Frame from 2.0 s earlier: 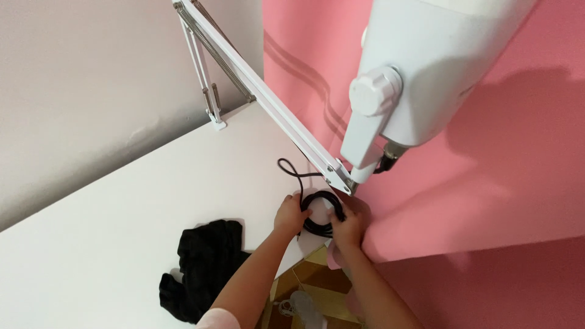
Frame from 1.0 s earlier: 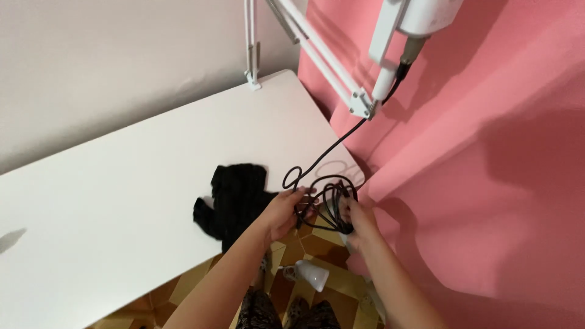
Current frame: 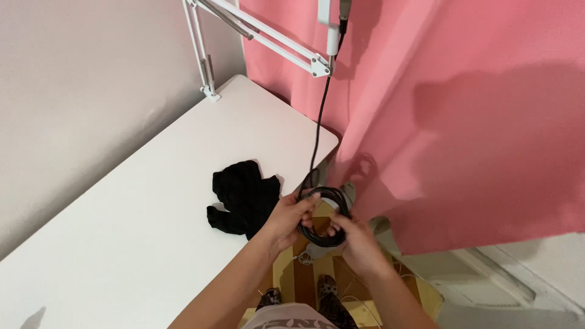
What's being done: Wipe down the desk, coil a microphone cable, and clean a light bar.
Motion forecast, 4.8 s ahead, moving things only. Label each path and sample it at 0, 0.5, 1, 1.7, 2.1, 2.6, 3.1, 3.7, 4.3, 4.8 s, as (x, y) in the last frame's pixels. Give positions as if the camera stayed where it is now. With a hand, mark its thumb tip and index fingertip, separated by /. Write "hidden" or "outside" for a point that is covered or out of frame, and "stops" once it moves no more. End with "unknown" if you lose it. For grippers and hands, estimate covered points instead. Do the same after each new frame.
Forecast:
black microphone cable: (324, 216) (289, 243) (283, 270) (274, 253) (274, 244) (274, 254) (280, 259) (278, 217) (276, 217) (291, 225)
left hand: (317, 197)/(315, 195) (276, 203)/(291, 209) (287, 219)/(285, 237) (246, 220)/(258, 234) (248, 208)/(250, 225) (260, 217)/(265, 228) (272, 218)/(279, 233) (246, 187)/(252, 205) (255, 188)/(263, 205) (279, 194)/(280, 210)
right hand: (338, 210)/(336, 214) (294, 218)/(276, 223) (298, 228)/(287, 224) (306, 214)/(303, 204) (289, 246)/(283, 241) (266, 243)/(284, 191) (250, 205)/(249, 194) (296, 226)/(287, 221) (285, 199)/(284, 195) (324, 210)/(323, 209)

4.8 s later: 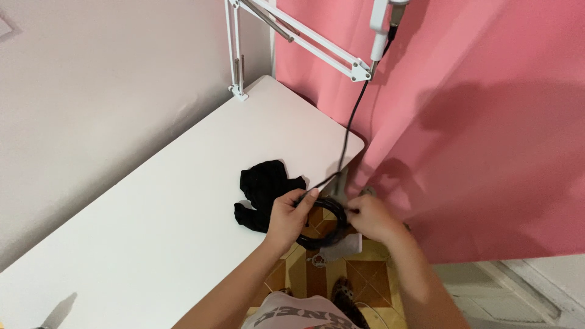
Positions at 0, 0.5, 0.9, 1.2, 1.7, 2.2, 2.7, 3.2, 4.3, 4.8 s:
black microphone cable: (321, 222) (336, 219) (343, 206) (333, 220) (317, 218) (331, 164) (334, 149) (341, 147) stops
left hand: (314, 191)/(313, 206) (328, 181)/(334, 197) (349, 180)/(344, 180) (331, 192)/(332, 191) (307, 198)/(304, 201) (322, 147)/(323, 152) (328, 150)/(314, 139) (340, 133)/(335, 137) (319, 163)/(299, 160) (341, 185)/(338, 184)
right hand: (352, 209)/(350, 207) (350, 194)/(339, 194) (366, 161)/(358, 165) (356, 153)/(349, 157) (363, 124)/(362, 128) (362, 148)/(364, 142) (350, 143)/(346, 135) (348, 141)/(351, 120) (364, 159)/(362, 146) (360, 160)/(358, 167)

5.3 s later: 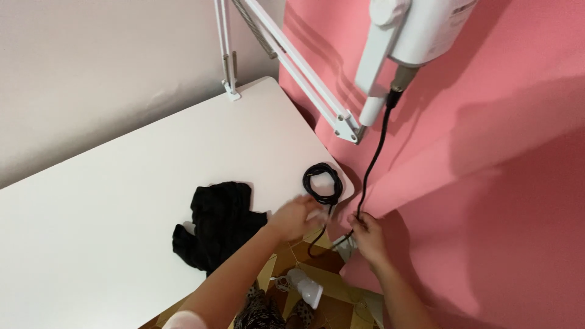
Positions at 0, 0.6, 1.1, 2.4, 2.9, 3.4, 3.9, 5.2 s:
black microphone cable: (323, 186) (310, 186) (301, 200) (313, 261) (309, 229) (313, 213) (281, 169) (307, 167)
black cloth: (218, 224) (218, 224) (218, 224) (218, 224) (218, 224) (218, 224) (218, 224) (255, 211)
left hand: (322, 230)/(321, 214) (309, 198)/(305, 190) (296, 227)/(308, 210) (281, 217)/(288, 209) (297, 227)/(299, 224) (304, 208)/(299, 206) (265, 170)/(265, 172) (294, 160)/(294, 162)
right hand: (351, 217)/(351, 216) (360, 204)/(351, 203) (318, 177)/(316, 184) (326, 241)/(319, 238) (316, 224)/(319, 215) (320, 207)/(321, 202) (301, 205)/(292, 196) (243, 211)/(252, 198)

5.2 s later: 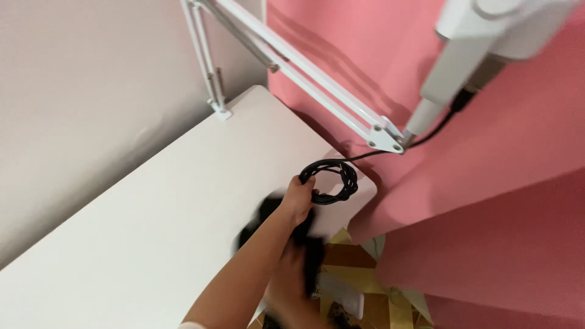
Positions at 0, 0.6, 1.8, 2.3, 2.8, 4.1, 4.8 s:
black microphone cable: (328, 181) (339, 192) (305, 175) (309, 162) (309, 161) (318, 178) (339, 190)
black cloth: (283, 242) (239, 256) (261, 227) (386, 201) (274, 260) (360, 219) (319, 312)
left hand: (314, 177)/(313, 178) (327, 190)/(308, 172) (285, 175)/(284, 174) (286, 166)/(290, 169) (286, 166)/(290, 166) (298, 179)/(301, 180) (324, 188)/(307, 180)
right hand: (272, 246)/(278, 229) (239, 288)/(236, 260) (264, 256)/(261, 220) (389, 190)/(399, 180) (255, 282)/(246, 245) (376, 201)/(379, 191) (317, 302)/(313, 276)

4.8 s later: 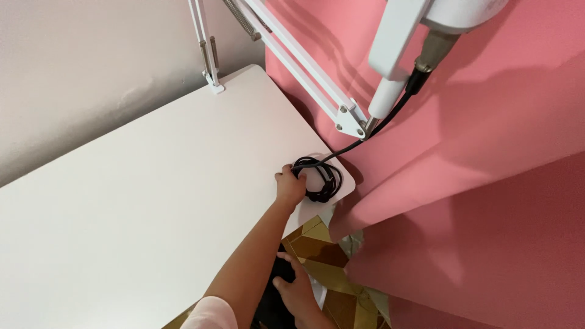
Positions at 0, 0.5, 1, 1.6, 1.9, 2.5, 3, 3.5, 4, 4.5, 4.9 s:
black microphone cable: (316, 178) (319, 178) (312, 171) (312, 171) (310, 169) (317, 179) (324, 182) (322, 178) (325, 184) (324, 182) (330, 169)
black cloth: (277, 292) (284, 295) (258, 278) (188, 228) stops
left hand: (303, 175)/(289, 165) (302, 184)/(293, 176) (283, 205)/(286, 185) (278, 215)/(276, 186) (306, 202)/(300, 196) (296, 165)/(289, 166) (296, 159)/(293, 158) (297, 170)/(294, 160) (316, 179)/(319, 157) (310, 181)/(315, 159) (243, 156)/(241, 145)
right hand: (275, 282)/(277, 257) (287, 285)/(288, 260) (262, 281)/(264, 244) (306, 229)/(300, 225) (328, 161)/(343, 152) (327, 180)/(331, 167) (333, 170)/(328, 169) (329, 167)/(338, 156) (337, 186)/(342, 177) (334, 185)/(336, 179) (247, 236)/(257, 205)

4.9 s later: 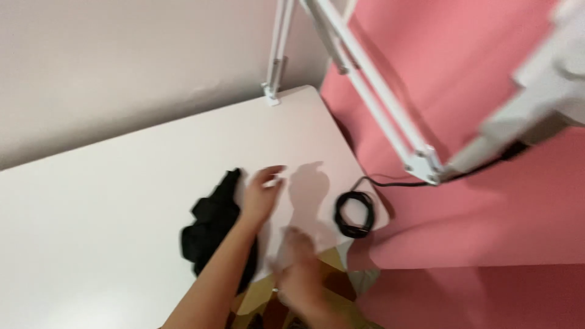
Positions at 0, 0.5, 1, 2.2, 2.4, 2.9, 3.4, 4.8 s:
black cloth: (215, 233) (209, 229) (273, 147) (228, 128) (250, 106) (215, 149) (50, 281) (88, 158)
left hand: (281, 180)/(281, 168) (201, 177)/(203, 179) (198, 146)/(196, 125) (189, 115)/(192, 98) (163, 124)/(165, 109) (62, 165)/(71, 146) (36, 197)/(22, 175) outside
right hand: (271, 262)/(286, 233) (180, 225)/(204, 193) (257, 137)/(276, 123) (203, 139)/(216, 108) (221, 98)/(247, 80) (195, 142)/(217, 129) (9, 314)/(33, 257) (63, 161)/(77, 126)

